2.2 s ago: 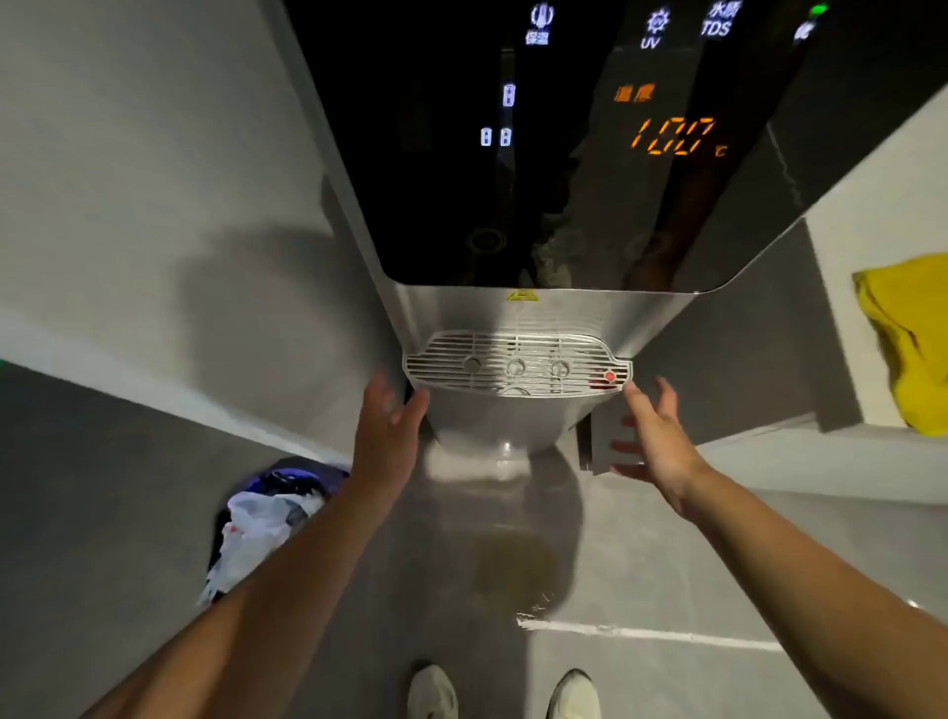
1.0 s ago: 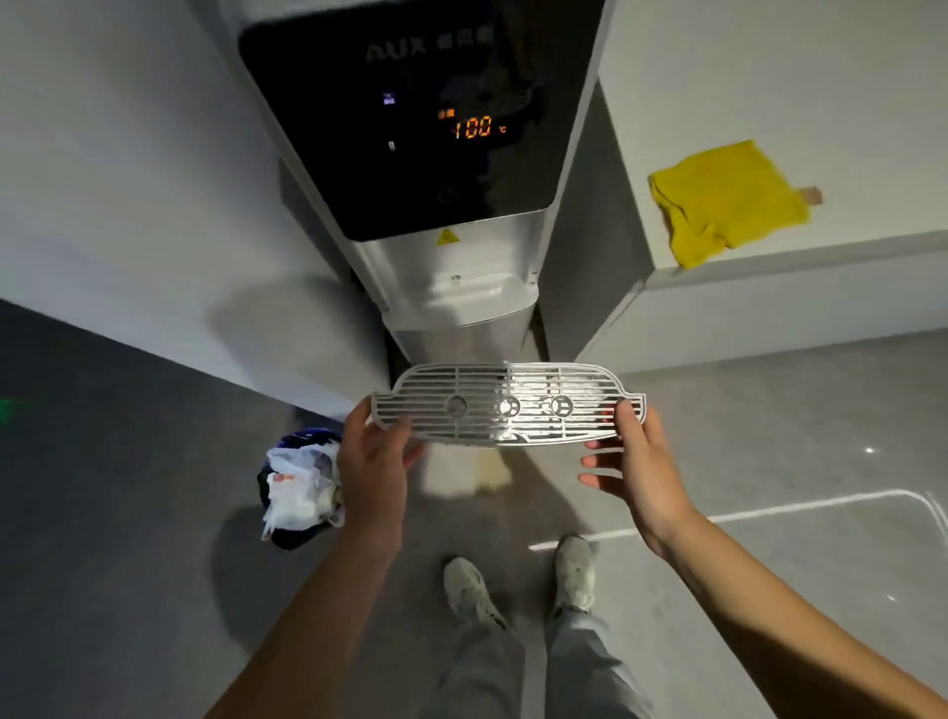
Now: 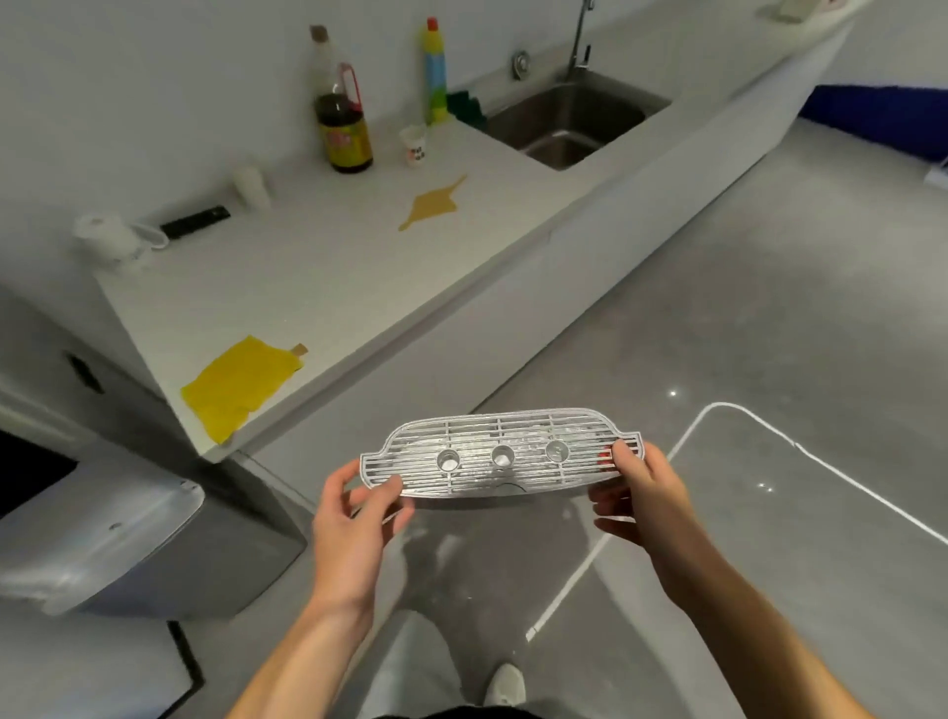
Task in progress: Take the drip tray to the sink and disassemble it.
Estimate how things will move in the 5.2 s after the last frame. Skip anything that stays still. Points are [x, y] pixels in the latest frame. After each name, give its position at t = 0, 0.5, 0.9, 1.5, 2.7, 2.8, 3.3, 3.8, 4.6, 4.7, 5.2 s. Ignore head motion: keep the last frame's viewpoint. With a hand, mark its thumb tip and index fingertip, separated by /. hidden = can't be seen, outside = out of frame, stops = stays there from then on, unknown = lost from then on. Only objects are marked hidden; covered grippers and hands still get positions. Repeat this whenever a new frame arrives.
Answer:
gray drip tray base: [502, 463] [637, 312] [674, 226] [697, 132] [618, 68] [615, 65] [593, 77] [584, 85] [588, 87] [590, 90] [604, 96]
slotted drip tray grid: [502, 454] [638, 307] [675, 223] [696, 131] [617, 67] [613, 64] [595, 63] [585, 78] [612, 39] [622, 47] [646, 75]
left hand: [395, 474]/[376, 457] [554, 314]/[543, 301] [605, 223]/[589, 216] [642, 138]/[630, 135] [596, 77]/[590, 94] [591, 73]/[589, 85] [564, 80]/[568, 87] [554, 88]/[561, 95] [558, 87]/[561, 94] [560, 88]/[563, 95] [574, 89]/[575, 100]
right hand: [615, 445]/[598, 455] [735, 310]/[719, 319] [756, 225]/[742, 232] [756, 125]/[746, 132] [639, 46]/[633, 49] [633, 46]/[627, 49] [612, 45]/[604, 45] [591, 72]/[587, 83] [624, 37]/[625, 47] [630, 49]/[635, 54] [646, 78]/[650, 77]

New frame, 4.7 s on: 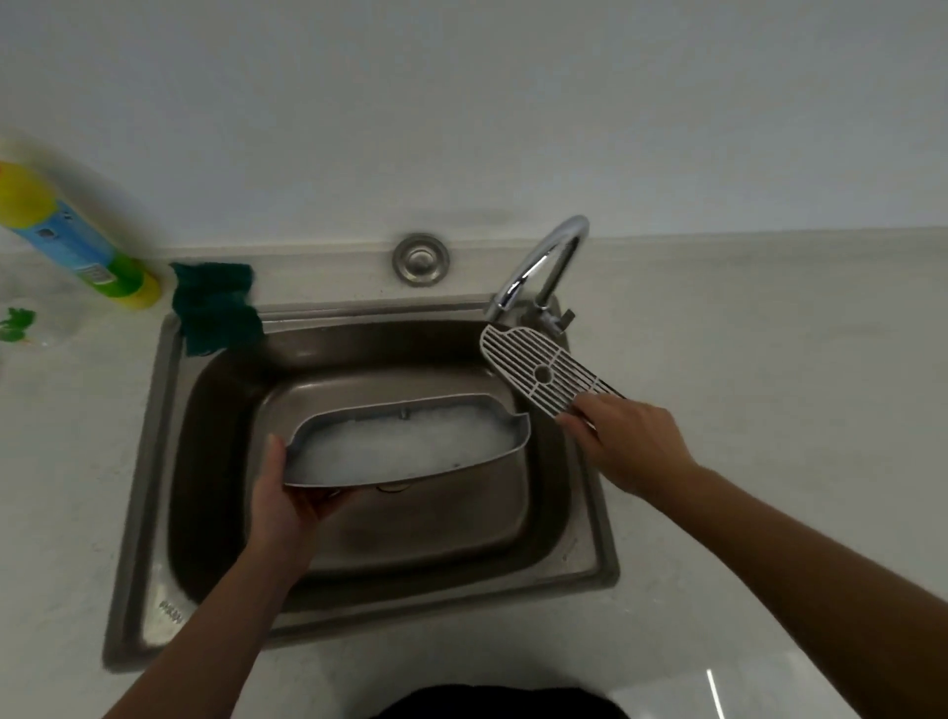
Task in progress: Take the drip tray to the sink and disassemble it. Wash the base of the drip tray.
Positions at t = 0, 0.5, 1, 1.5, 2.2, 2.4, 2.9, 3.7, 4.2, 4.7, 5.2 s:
gray drip tray base: [406, 442] [436, 468] [405, 446] [332, 411] [337, 415] [336, 405] [368, 408] [434, 377] [433, 381] [410, 383] [436, 383]
slotted drip tray grid: [563, 385] [646, 449] [641, 453] [607, 418] stops
left hand: [281, 434]/[314, 431] [322, 449]/[348, 449] [285, 431]/[306, 429] [246, 381]/[237, 383] [354, 433]/[312, 378] [358, 441]/[313, 381] [235, 400]/[255, 400] [310, 379]/[345, 383] [324, 375]/[352, 377] [298, 418]/[299, 391] [336, 422]/[348, 404]
right hand: [560, 416]/[577, 425] [607, 452]/[626, 448] [587, 423]/[595, 429] [525, 458]/[526, 465] [515, 484]/[516, 490] [520, 479]/[521, 485] [545, 354]/[551, 323] [550, 320]/[533, 349] [531, 348]/[523, 372] [512, 351]/[509, 347] [532, 348]/[536, 334]

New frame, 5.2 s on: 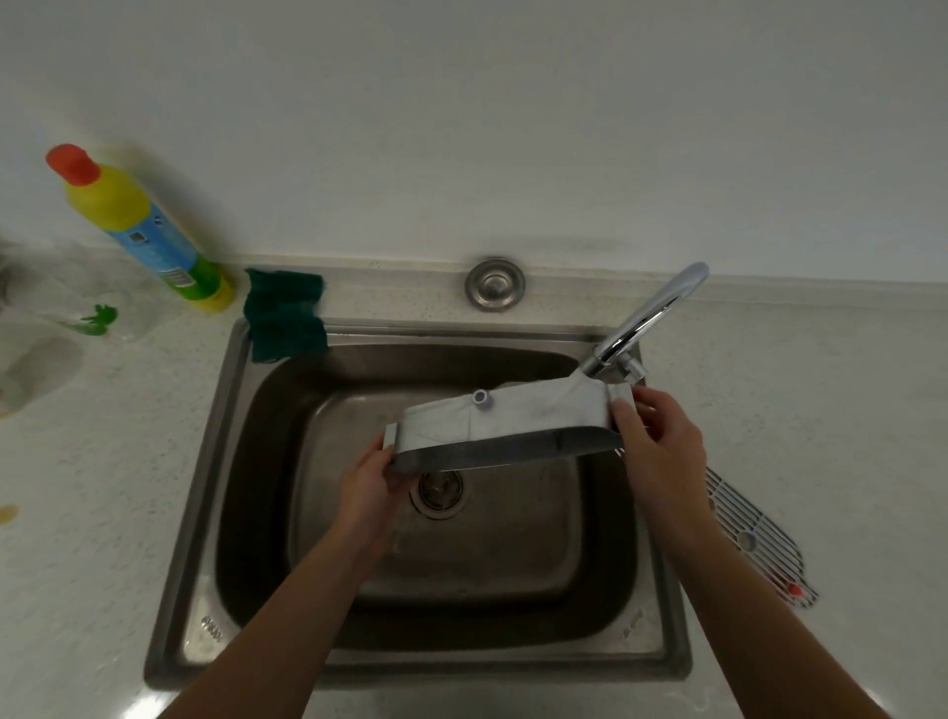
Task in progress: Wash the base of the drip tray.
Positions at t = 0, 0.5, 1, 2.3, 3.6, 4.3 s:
gray drip tray base: [504, 424] [500, 430] [498, 436] [484, 441] [396, 433] [263, 434]
slotted drip tray grid: [739, 526] [739, 526] [739, 526] [739, 526] [739, 526] [526, 523]
left hand: [393, 451]/[406, 431] [386, 446]/[393, 421] [368, 439]/[371, 411] [377, 430]/[379, 407] [390, 472]/[371, 399] [200, 505]/[140, 503]
right hand: [619, 401]/[623, 384] [625, 404]/[629, 377] [645, 404]/[633, 409] [553, 501]/[574, 405] [619, 440]/[609, 399] [579, 394]/[576, 389]

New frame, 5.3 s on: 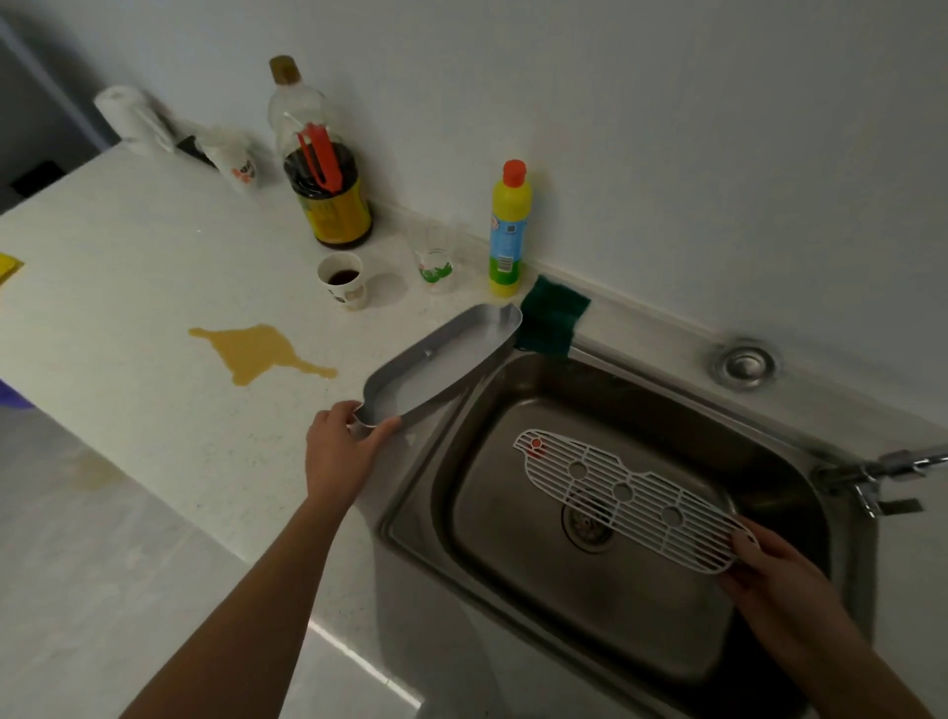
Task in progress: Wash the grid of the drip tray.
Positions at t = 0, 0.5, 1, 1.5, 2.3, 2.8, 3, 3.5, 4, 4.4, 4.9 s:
slotted drip tray grid: [628, 498] [683, 513] [755, 507] [758, 491] [770, 489] [725, 473] [733, 440] [719, 504] [738, 465] [719, 465] [746, 474]
left hand: [400, 418]/[360, 406] [563, 437]/[565, 427] [634, 435]/[655, 439] [639, 425]/[660, 430] [641, 416]/[653, 425] [590, 409]/[614, 415] [581, 387]/[603, 392] [639, 446]/[640, 427] [699, 432]/[707, 430] [671, 464]/[670, 446] [617, 418]/[624, 428]
right hand: [730, 539]/[712, 518] [796, 557]/[774, 534] [882, 549]/[901, 539] [884, 505]/[875, 510] [884, 541]/[852, 545] [822, 512]/[796, 518] [829, 467]/[818, 474] [831, 498]/[815, 497] [820, 520]/[792, 524] [796, 535]/[771, 544] [851, 513]/[820, 538]

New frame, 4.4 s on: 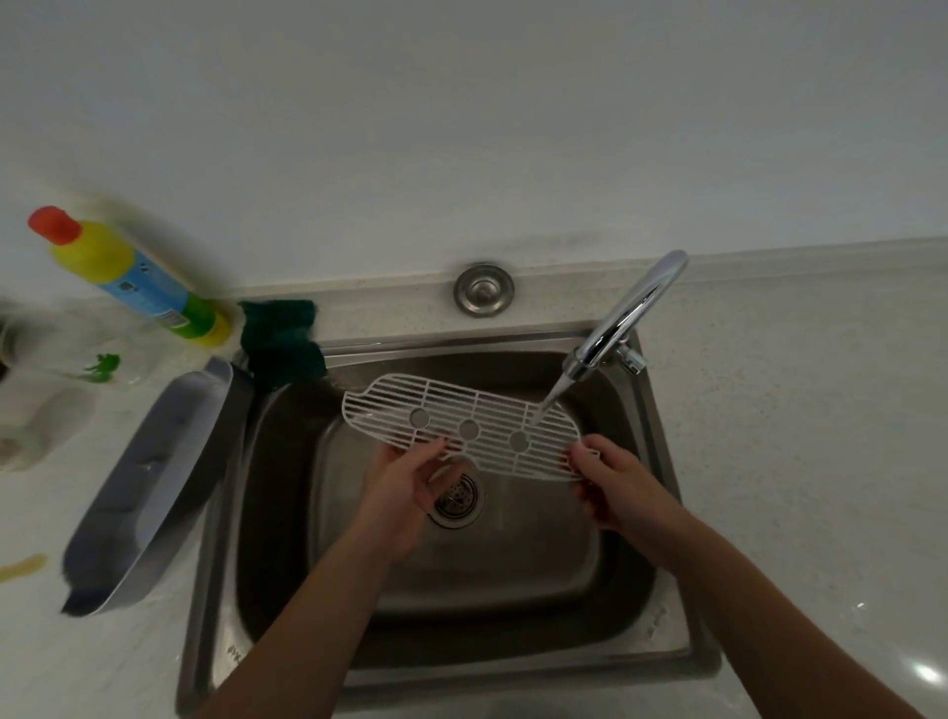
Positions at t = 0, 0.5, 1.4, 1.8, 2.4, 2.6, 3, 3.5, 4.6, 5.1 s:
slotted drip tray grid: [468, 430] [489, 428] [483, 443] [452, 449] [532, 416] [562, 409] [615, 424] [531, 421] [397, 457] [401, 502]
left hand: [442, 443]/[439, 421] [373, 426]/[382, 434] [373, 468]/[369, 440] [343, 484]/[344, 458] [400, 419]/[403, 390] [438, 418]/[440, 392] [498, 426]/[501, 403] [392, 423]/[401, 393] [333, 446]/[340, 463] [353, 470]/[350, 485]
right hand: [570, 444]/[558, 463] [602, 397]/[590, 433] [607, 416]/[597, 391] [569, 419]/[559, 392] [656, 405]/[648, 389] [704, 388]/[700, 364] [778, 413]/[770, 388] [664, 423]/[655, 393] [600, 388]/[588, 389] [595, 416]/[591, 415]

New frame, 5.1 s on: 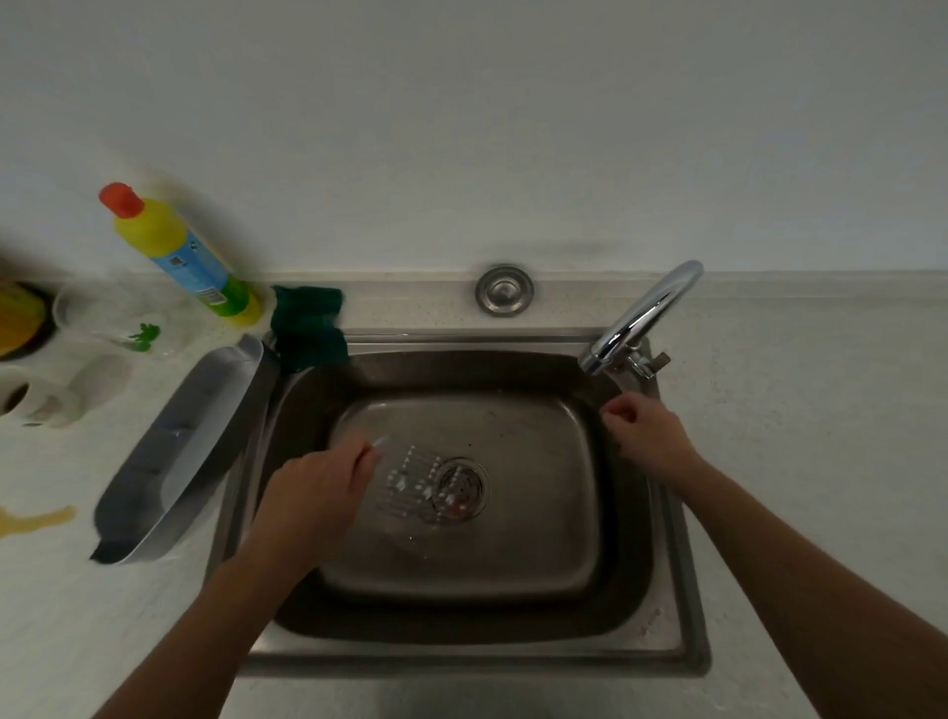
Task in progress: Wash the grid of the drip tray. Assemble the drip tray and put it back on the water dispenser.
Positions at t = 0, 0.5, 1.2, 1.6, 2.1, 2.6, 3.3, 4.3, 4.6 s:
gray drip tray base: [185, 448] [185, 448] [185, 448] [188, 442] [154, 596] [86, 640] [74, 642] [125, 618] [130, 616]
slotted drip tray grid: [415, 480] [429, 514] [407, 508] [356, 495] [189, 560] [91, 627] [79, 629] [121, 614] [127, 610]
left hand: [372, 447]/[368, 460] [381, 490]/[377, 517] [206, 523]/[230, 532] [196, 515]/[123, 478] [101, 674]/[84, 575] outside outside outside/[7, 677] outside/[24, 669]
right hand: [604, 418]/[600, 416] [590, 495]/[585, 487] [449, 562]/[461, 446] [381, 552]/[412, 446] [223, 604]/[240, 492] [150, 654]/[155, 543] [112, 661]/[125, 541] [233, 525]/[248, 540] [227, 541]/[234, 554]

